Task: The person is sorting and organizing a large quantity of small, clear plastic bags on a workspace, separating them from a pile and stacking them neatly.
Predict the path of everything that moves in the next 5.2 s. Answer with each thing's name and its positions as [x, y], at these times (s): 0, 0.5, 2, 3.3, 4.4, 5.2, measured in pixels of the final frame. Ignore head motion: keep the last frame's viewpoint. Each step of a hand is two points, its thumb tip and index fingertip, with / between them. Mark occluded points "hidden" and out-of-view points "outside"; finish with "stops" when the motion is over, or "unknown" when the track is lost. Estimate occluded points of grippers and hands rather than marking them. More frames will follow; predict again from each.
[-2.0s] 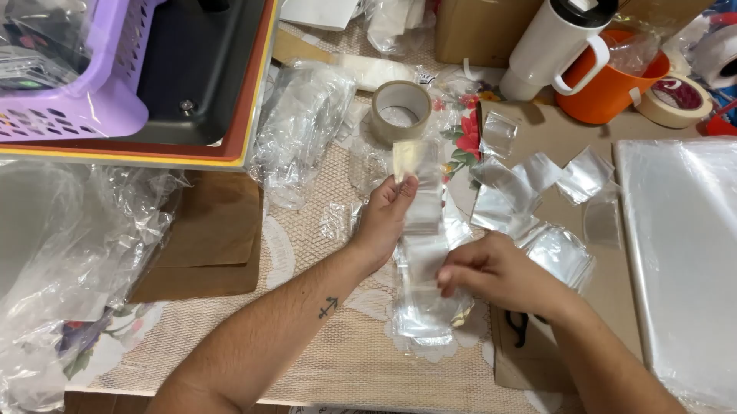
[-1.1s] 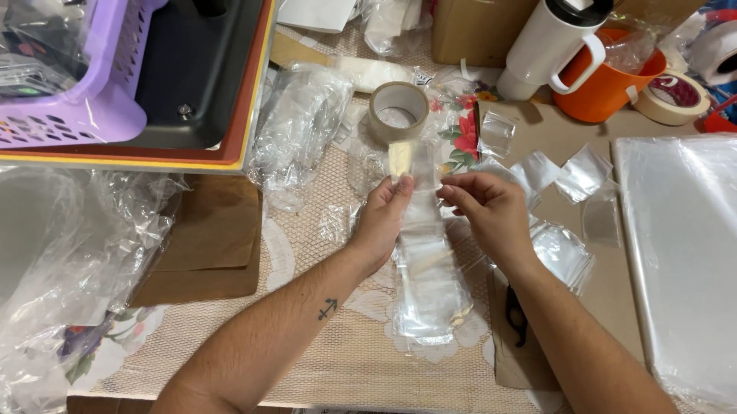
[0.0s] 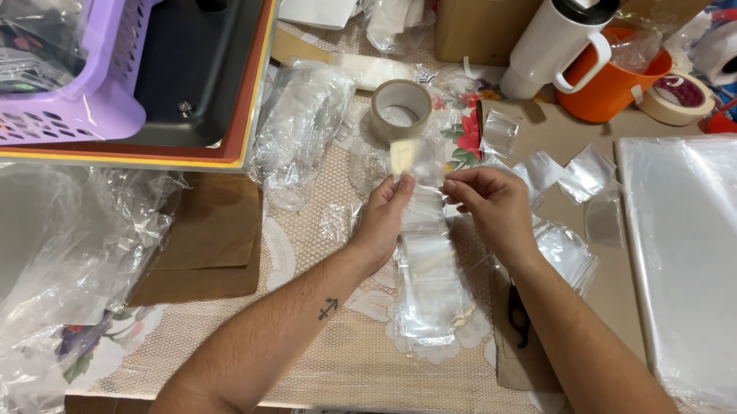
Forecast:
left hand: [404, 169]/[413, 184] [406, 173]/[417, 186] [418, 178]/[420, 186] [413, 181]/[413, 193] [417, 177]/[418, 186] [405, 179]/[409, 194]
right hand: [444, 183]/[447, 176] [444, 231]/[445, 238] [425, 193]/[443, 172] [431, 186]/[442, 177] [427, 201]/[444, 183] [449, 223]/[453, 215]

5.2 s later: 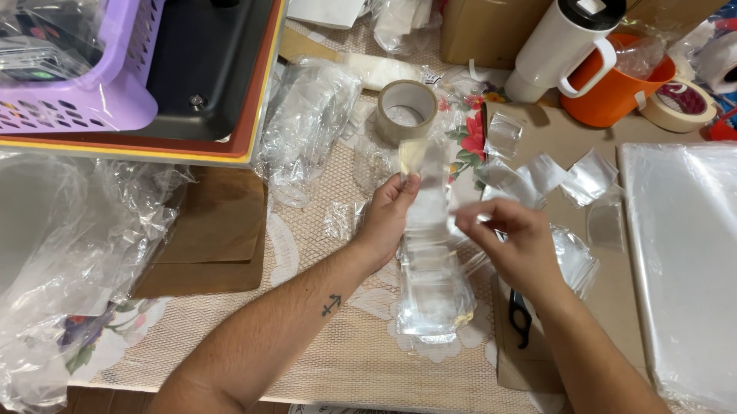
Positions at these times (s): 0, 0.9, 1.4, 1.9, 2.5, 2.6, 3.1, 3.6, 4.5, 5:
left hand: [409, 179]/[412, 194] [414, 166]/[423, 184] [414, 171]/[426, 183] [425, 167]/[423, 192] [424, 172]/[426, 192] [421, 177]/[423, 195] [418, 176]/[422, 193] [424, 184]/[420, 196] [418, 177]/[424, 193] [423, 173]/[434, 184]
right hand: [453, 223]/[457, 214] [442, 189]/[450, 180] [437, 254]/[440, 251] [440, 186]/[446, 176] [469, 215]/[466, 203] [468, 211]/[462, 201] [460, 234]/[461, 217] [437, 194]/[452, 178] [441, 291]/[441, 283] [438, 188]/[449, 175]

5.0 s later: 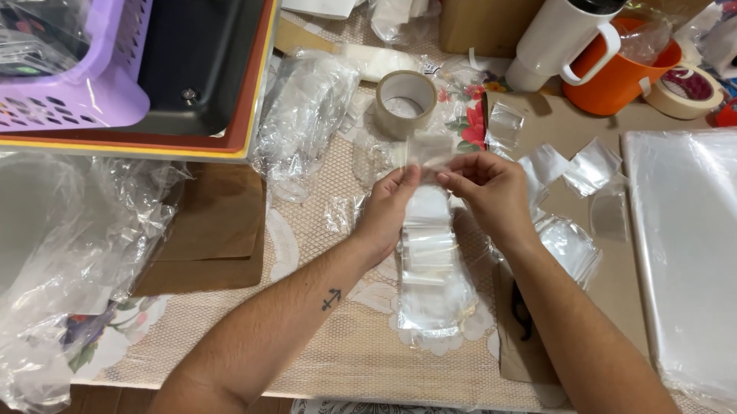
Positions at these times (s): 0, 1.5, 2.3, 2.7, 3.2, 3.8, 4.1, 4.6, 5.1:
right hand: [434, 179]/[445, 166] [450, 181]/[452, 176] [441, 177]/[446, 166] [435, 251]/[435, 257] [423, 181]/[444, 164] [462, 187]/[453, 216] [430, 188]/[438, 195] [436, 181]/[445, 169] [443, 192]/[441, 239]

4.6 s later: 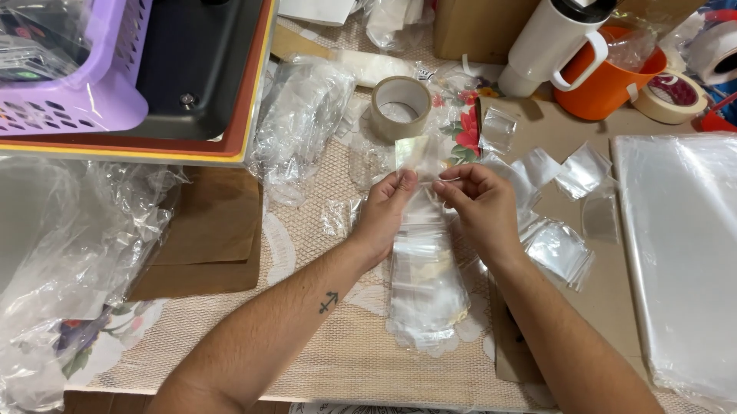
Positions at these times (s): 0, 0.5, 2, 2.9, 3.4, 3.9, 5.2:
right hand: [433, 185]/[441, 173] [440, 196]/[439, 243] [410, 189]/[437, 161] [417, 191]/[437, 173] [440, 188]/[451, 163] [450, 248]/[439, 240] [445, 209]/[451, 205]

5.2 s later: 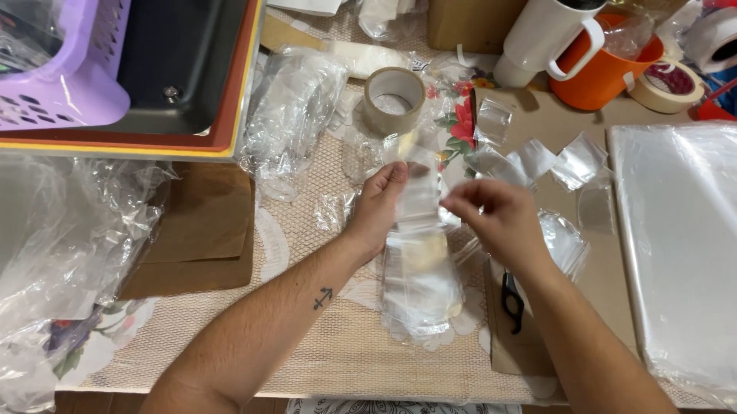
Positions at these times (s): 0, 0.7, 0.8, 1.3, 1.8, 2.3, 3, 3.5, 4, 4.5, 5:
left hand: [402, 161]/[417, 166] [411, 159]/[424, 168] [407, 160]/[422, 167] [407, 161]/[422, 168] [413, 161]/[426, 168] [408, 162]/[426, 165] [409, 162]/[425, 165] [411, 161]/[426, 163] [408, 162]/[426, 165] [411, 163]/[426, 165] [418, 166]/[427, 169]
right hand: [441, 202]/[448, 198] [427, 168]/[433, 161] [434, 168]/[437, 162] [424, 260]/[433, 236] [419, 167]/[430, 158] [438, 188]/[443, 180] [428, 178]/[443, 155] [431, 168]/[438, 161] [447, 176]/[450, 166] [439, 195]/[452, 176] [427, 159]/[430, 151]

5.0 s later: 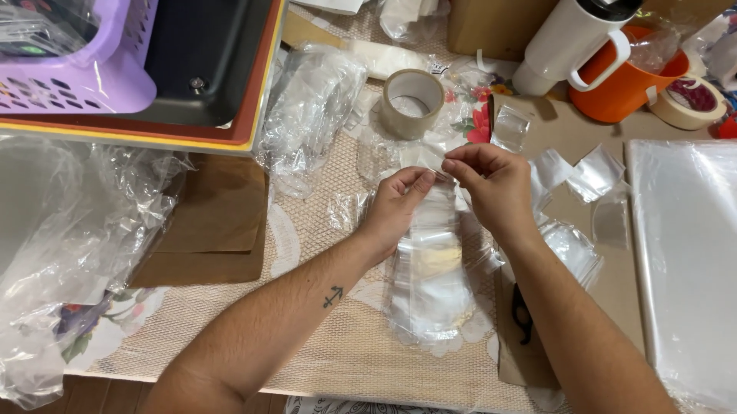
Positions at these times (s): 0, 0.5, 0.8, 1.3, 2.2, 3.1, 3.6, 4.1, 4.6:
bunch of small clear plastic bags: [434, 187] [435, 189] [435, 187] [439, 189] [436, 189] [433, 205] [434, 210] [433, 209] [431, 200]
small clear plastic bag: [549, 169] [549, 169] [549, 169] [549, 169] [549, 169] [549, 169] [557, 169] [534, 171] [461, 179]
left hand: [434, 170]/[442, 173] [445, 182]/[443, 173] [433, 170]/[442, 175] [430, 170]/[441, 171] [438, 179]/[441, 173] [435, 186]/[443, 179] [438, 189]/[443, 178] [437, 188]/[445, 177] [422, 161]/[447, 173]
right hand: [443, 164]/[447, 156] [431, 170]/[439, 161] [446, 163]/[444, 152] [471, 178]/[478, 166] [435, 170]/[448, 148] [443, 284]/[444, 256] [550, 183]/[561, 163] [519, 193]/[533, 187] [460, 181]/[465, 168]

